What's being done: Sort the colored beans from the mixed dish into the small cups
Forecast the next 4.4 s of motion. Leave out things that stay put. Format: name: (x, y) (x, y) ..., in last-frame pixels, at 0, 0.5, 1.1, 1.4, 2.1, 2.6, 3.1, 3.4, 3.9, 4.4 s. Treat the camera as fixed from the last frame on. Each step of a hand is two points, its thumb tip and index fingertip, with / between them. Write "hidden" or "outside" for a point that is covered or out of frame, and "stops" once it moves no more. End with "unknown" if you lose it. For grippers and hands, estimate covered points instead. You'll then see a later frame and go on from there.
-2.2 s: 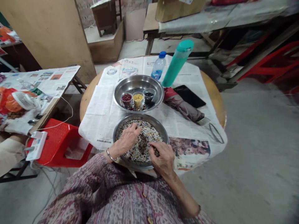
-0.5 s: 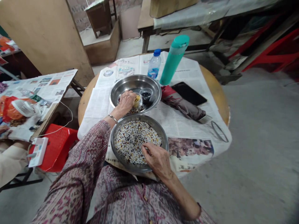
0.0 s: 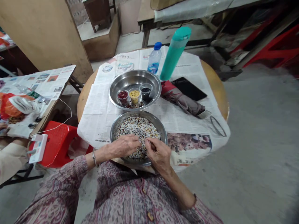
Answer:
left hand: (138, 147)/(139, 148) (142, 136)/(141, 120) (130, 139)/(132, 139) (136, 150)/(138, 146) (141, 146)/(144, 147) (134, 132)/(139, 132) (126, 141)/(131, 140) (125, 146)/(128, 145) stops
right hand: (147, 142)/(144, 142) (147, 141)/(145, 141) (148, 141)/(146, 143) (148, 142)/(146, 143) (149, 142)/(148, 142) (149, 141)/(148, 141) (139, 131)/(140, 124) (138, 154)/(134, 154) (130, 131)/(126, 127) (142, 134)/(139, 133)

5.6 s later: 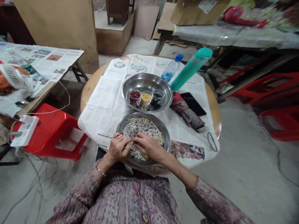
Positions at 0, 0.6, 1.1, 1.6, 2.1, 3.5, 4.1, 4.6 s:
yellow bean: hidden (143, 120) (146, 95) (146, 94) (144, 95) hidden hidden hidden
right hand: (135, 143)/(133, 143) (145, 120)/(142, 120) (147, 96)/(145, 97) (148, 95)/(146, 96) (146, 95)/(144, 96) (147, 132)/(144, 128) (148, 150)/(145, 152) (134, 138)/(132, 133)

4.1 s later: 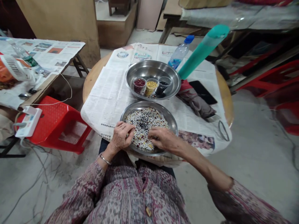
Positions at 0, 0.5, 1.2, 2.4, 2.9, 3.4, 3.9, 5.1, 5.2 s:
left hand: (134, 130)/(136, 131) (133, 129)/(136, 130) (133, 129)/(135, 130) (133, 129)/(136, 131) (133, 130)/(136, 130) (134, 129)/(137, 130) (134, 129)/(137, 131) (143, 129)/(146, 119) (145, 126)/(149, 125)
right hand: (153, 139)/(149, 142) (138, 128)/(135, 122) (156, 123)/(152, 122) (169, 79)/(167, 81) (166, 80)/(165, 82) (166, 81)/(164, 83) (156, 104)/(155, 107) (162, 133)/(157, 127) (164, 132)/(158, 126)

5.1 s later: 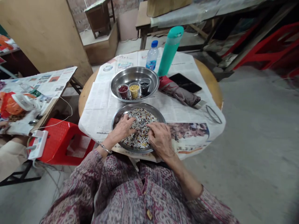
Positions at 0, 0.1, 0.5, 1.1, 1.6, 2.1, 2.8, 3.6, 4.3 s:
left hand: (135, 131)/(136, 121) (136, 128)/(140, 126) (147, 138)/(152, 133) (136, 134)/(138, 126) (136, 121)/(144, 120) (139, 136)/(143, 135) (133, 129)/(136, 130) (132, 124)/(131, 123) (137, 122)/(137, 122)
right hand: (151, 131)/(145, 126) (153, 130)/(146, 125) (156, 130)/(150, 128) (155, 130)/(149, 130) (154, 132)/(151, 132) (154, 131)/(150, 132) (154, 131)/(150, 131) (154, 131)/(151, 129) (157, 130)/(152, 129)

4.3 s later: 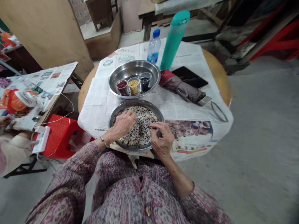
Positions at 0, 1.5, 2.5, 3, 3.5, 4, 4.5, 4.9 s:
left hand: (135, 119)/(135, 119) (141, 127)/(141, 112) (140, 124)/(143, 123) (124, 131)/(122, 134) (123, 131)/(124, 133) (119, 131)/(121, 134) (119, 132)/(118, 134) (119, 131)/(119, 132)
right hand: (154, 128)/(150, 127) (154, 128)/(150, 127) (153, 128)/(149, 127) (151, 130)/(148, 129) (147, 132)/(146, 132) (147, 132)/(145, 131) (129, 132)/(135, 137) (148, 107)/(138, 114)

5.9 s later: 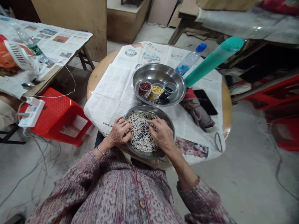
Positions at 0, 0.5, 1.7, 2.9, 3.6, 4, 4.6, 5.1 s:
red bean: hidden hidden hidden hidden (153, 107) (144, 85) (140, 85) (145, 85)
left hand: (130, 132)/(132, 132) (130, 130)/(132, 125) (132, 130)/(133, 127) (131, 129)/(133, 127) (132, 129)/(132, 132) stops
right hand: (149, 126)/(146, 124) (130, 133)/(126, 132) (150, 121)/(149, 116) (139, 125)/(137, 123) (154, 108)/(151, 109) (145, 85)/(142, 85) (142, 85)/(140, 87) (147, 85)/(144, 85)

